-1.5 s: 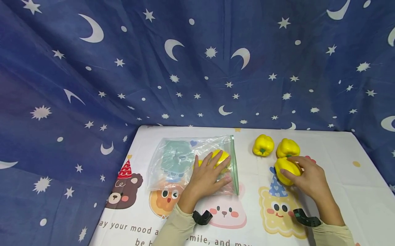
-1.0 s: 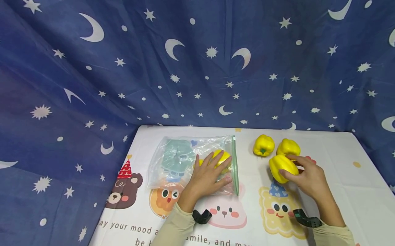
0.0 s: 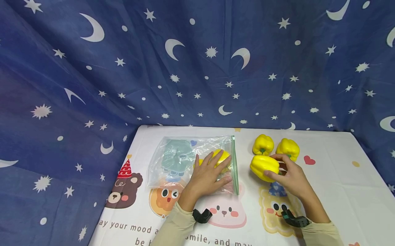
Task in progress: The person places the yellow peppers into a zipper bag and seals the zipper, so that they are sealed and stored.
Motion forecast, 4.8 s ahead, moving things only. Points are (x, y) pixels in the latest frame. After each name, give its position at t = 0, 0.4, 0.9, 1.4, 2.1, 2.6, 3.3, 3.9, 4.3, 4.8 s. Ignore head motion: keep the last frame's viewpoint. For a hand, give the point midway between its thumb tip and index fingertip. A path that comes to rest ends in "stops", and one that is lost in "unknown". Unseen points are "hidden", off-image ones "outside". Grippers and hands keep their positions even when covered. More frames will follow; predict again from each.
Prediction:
yellow bell pepper: (265, 167) (255, 168) (248, 170) (242, 173) (234, 175) (233, 176) (231, 176) (227, 175) (225, 175) (223, 176)
right hand: (266, 163) (259, 165) (250, 166) (246, 170) (238, 172) (240, 170) (239, 169) (235, 169) (232, 172) (236, 170)

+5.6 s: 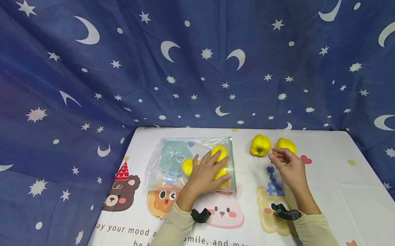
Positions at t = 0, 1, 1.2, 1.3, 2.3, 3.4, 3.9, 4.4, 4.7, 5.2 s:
yellow bell pepper: (285, 148) (284, 149) (285, 149) (285, 149) (280, 149) (255, 154) (244, 162) (241, 162) stops
right hand: (270, 152) (287, 149) (288, 148) (288, 148) (285, 147) (261, 154) (247, 160) (242, 163) stops

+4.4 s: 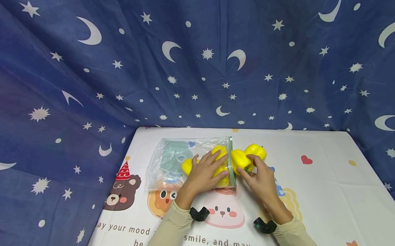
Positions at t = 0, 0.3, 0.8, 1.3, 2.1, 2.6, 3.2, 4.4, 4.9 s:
yellow bell pepper: (241, 161) (241, 161) (239, 159) (233, 157) (227, 152) (221, 149) (220, 146) stops
right hand: (242, 163) (243, 161) (242, 160) (239, 160) (234, 157) (232, 155) (231, 156) (258, 147) (260, 149)

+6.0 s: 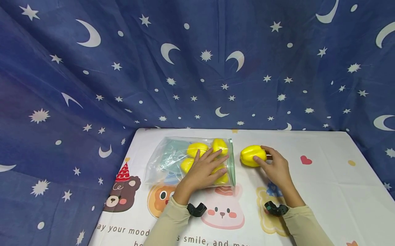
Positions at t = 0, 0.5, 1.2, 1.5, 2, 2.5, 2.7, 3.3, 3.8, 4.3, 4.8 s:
yellow bell pepper: (253, 156) (243, 160) (237, 160) (235, 161) (232, 162) (227, 160) (225, 158) (222, 158) (220, 156) stops
right hand: (257, 152) (248, 155) (241, 157) (243, 158) (240, 159) (235, 162) (233, 162) (230, 163) (228, 162) (229, 163) (236, 160)

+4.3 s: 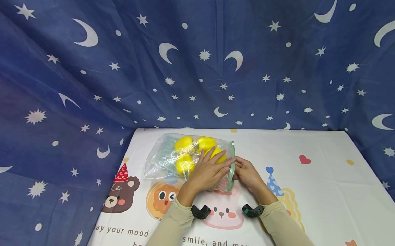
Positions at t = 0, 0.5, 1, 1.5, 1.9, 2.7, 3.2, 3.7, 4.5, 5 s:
right hand: (228, 163) (235, 160) (240, 155) (241, 149) (239, 144) (232, 143) (231, 142) (230, 142) (230, 146) (230, 147)

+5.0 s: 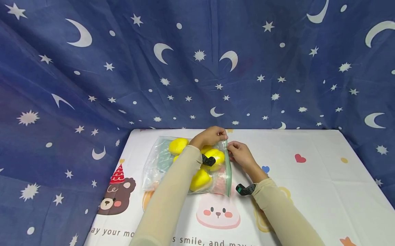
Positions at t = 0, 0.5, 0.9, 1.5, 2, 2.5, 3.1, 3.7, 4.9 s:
left hand: (226, 139) (226, 137) (224, 135) (222, 132) (221, 130) (220, 128) (218, 127) (218, 128) (214, 139)
right hand: (226, 146) (226, 151) (226, 155) (226, 162) (226, 165) (228, 176) (231, 194) (224, 177) (229, 161)

